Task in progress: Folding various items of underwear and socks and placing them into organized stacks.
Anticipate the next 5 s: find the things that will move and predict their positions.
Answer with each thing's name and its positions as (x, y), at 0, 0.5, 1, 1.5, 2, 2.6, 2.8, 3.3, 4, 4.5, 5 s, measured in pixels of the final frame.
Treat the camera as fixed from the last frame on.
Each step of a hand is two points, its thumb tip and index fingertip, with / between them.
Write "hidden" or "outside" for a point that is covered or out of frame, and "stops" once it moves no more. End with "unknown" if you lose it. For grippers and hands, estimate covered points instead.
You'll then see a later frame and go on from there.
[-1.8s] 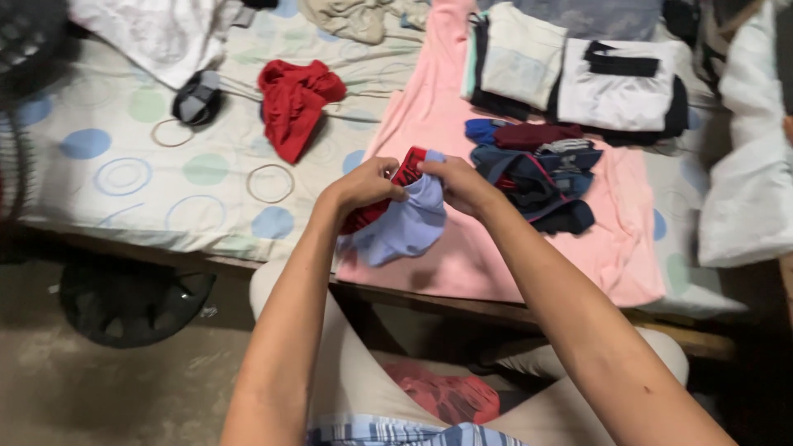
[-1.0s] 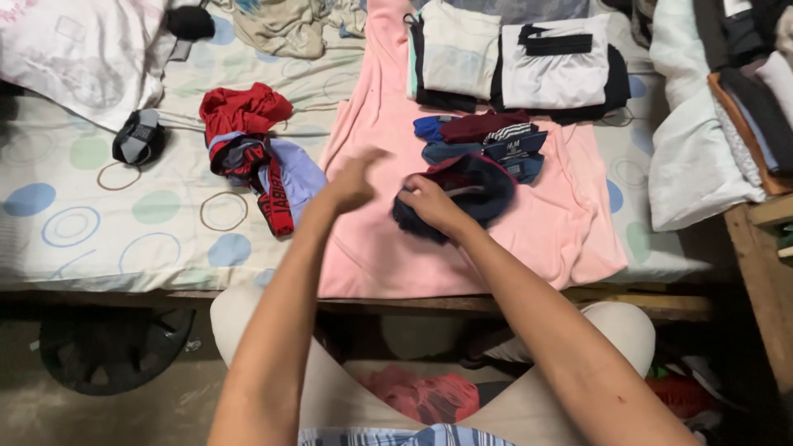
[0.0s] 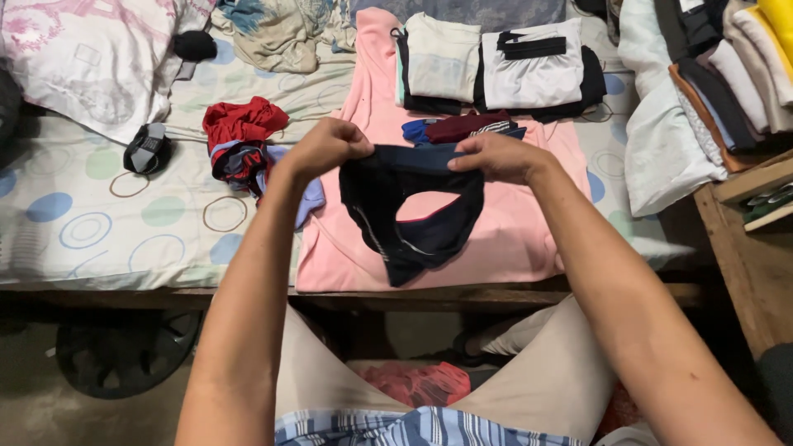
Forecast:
black briefs with navy waistband: (409, 204) (411, 205) (401, 189) (409, 172) (395, 183) (393, 169) (393, 176) (395, 170) (400, 220) (397, 218) (398, 226)
left hand: (369, 150)/(366, 153) (411, 146)/(412, 142) (330, 152)/(330, 150) (324, 151)/(331, 149) (299, 154)/(308, 155) (297, 155)/(302, 149) (313, 154)/(317, 154) (328, 167)/(325, 147) (337, 193)/(328, 195) (395, 222)/(384, 200) (344, 216)/(333, 206)
right hand: (449, 165)/(453, 166) (428, 156)/(417, 138) (453, 174)/(460, 158) (477, 156)/(485, 149) (478, 171)/(490, 159) (493, 141)/(494, 131) (486, 147)/(486, 134) (496, 153)/(489, 135) (476, 186)/(478, 194) (410, 224)/(414, 203) (461, 210)/(462, 192)

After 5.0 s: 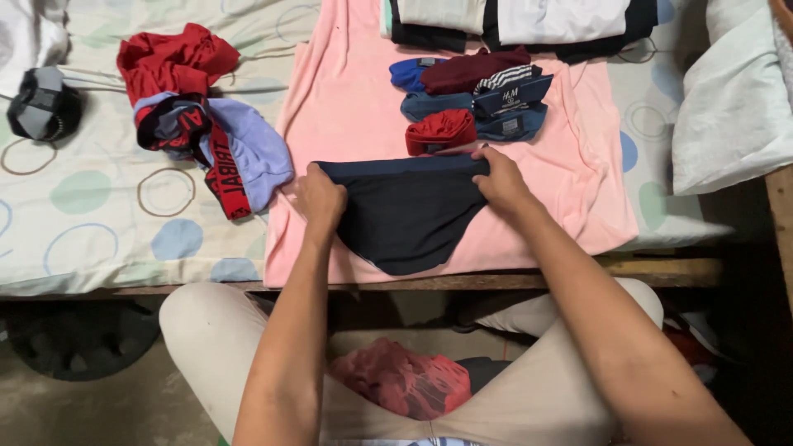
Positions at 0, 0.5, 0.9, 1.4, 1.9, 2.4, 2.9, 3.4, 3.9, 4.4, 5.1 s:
black briefs with navy waistband: (401, 212) (400, 208) (399, 212) (396, 213) (393, 220) (404, 217) (397, 177) (400, 196) (398, 212) stops
left hand: (332, 185)/(316, 172) (315, 185)/(310, 186) (396, 198)/(385, 169) (339, 191)/(316, 186) (363, 176)/(355, 160) (397, 203)/(401, 187) (404, 219)/(403, 188) (393, 214)/(389, 200) (384, 213)/(386, 212) (390, 213)/(392, 204) (394, 212)/(387, 186)
right hand: (475, 177)/(478, 154) (480, 162)/(491, 173) (400, 196)/(402, 170) (449, 172)/(460, 149) (394, 201)/(393, 178) (439, 224)/(410, 203) (407, 173)/(413, 166) (413, 199)/(413, 193) (408, 212)/(408, 207) (413, 213)/(402, 202) (408, 230)/(404, 226)

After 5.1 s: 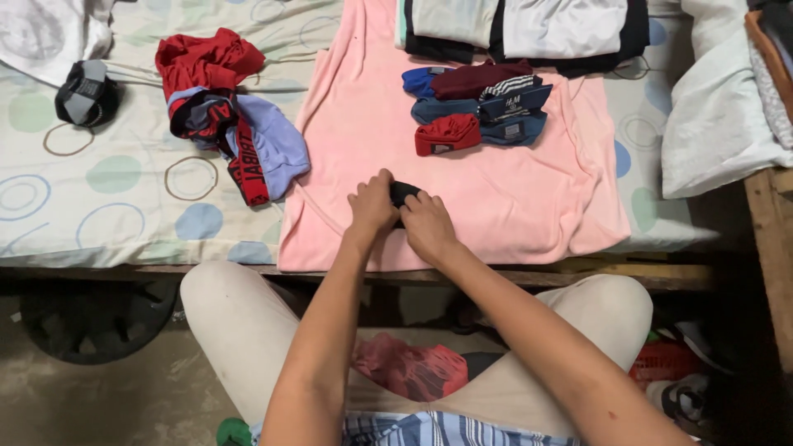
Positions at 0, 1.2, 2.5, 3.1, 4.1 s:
left hand: (395, 203)/(390, 179) (381, 213)/(386, 205) (379, 209)/(380, 207) (387, 218)/(385, 211) (390, 196)/(385, 194)
right hand: (408, 219)/(404, 215) (418, 184)/(416, 167) (426, 219)/(424, 203) (418, 217)/(421, 194) (423, 186)/(432, 179)

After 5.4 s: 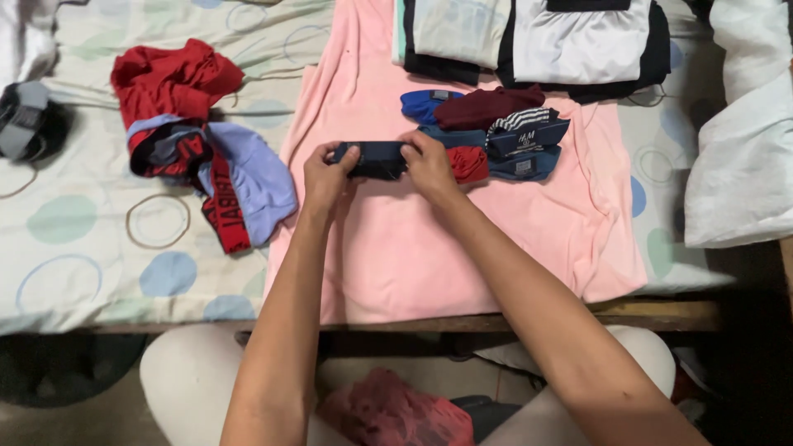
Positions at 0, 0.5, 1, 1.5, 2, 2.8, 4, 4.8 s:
lavender boxer briefs with red waistband: (221, 173) (221, 173) (225, 162) (252, 215) (468, 245) (474, 218) (449, 219) (435, 210)
black briefs with navy waistband: (375, 159) (382, 135) (372, 150) stops
left hand: (357, 149)/(347, 144) (368, 132)/(352, 123) (255, 196)/(202, 197) (345, 190)/(333, 158) (449, 226)/(434, 177) (321, 168)/(314, 167) (333, 114)/(347, 103) (371, 251)/(349, 229)
right hand: (402, 148)/(398, 142) (406, 143)/(408, 111) (344, 192)/(339, 179) (351, 188)/(339, 173) (501, 184)/(483, 172) (636, 143)/(635, 140) (537, 192)/(538, 193) (501, 250)/(518, 234)

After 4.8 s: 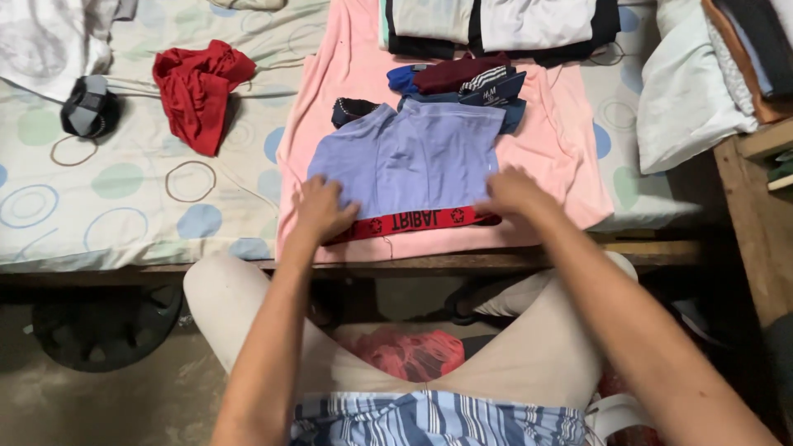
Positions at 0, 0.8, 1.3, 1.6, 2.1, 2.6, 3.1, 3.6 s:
lavender boxer briefs with red waistband: (409, 168) (400, 180) (351, 184) (355, 189) (366, 202) (375, 197) (403, 223) (385, 199)
left hand: (358, 207)/(340, 193) (346, 203)/(325, 184) (403, 196)/(384, 163) (326, 208)/(313, 203) (332, 209)/(321, 207) (343, 192)/(342, 178) (344, 196)/(344, 184) (331, 187)/(302, 181)
right hand: (474, 205)/(489, 192) (465, 186)/(491, 165) (373, 175)/(376, 155) (366, 190)/(340, 154) (392, 185)/(400, 177) (400, 171)/(396, 162) (438, 192)/(439, 189) (415, 167)/(437, 149)

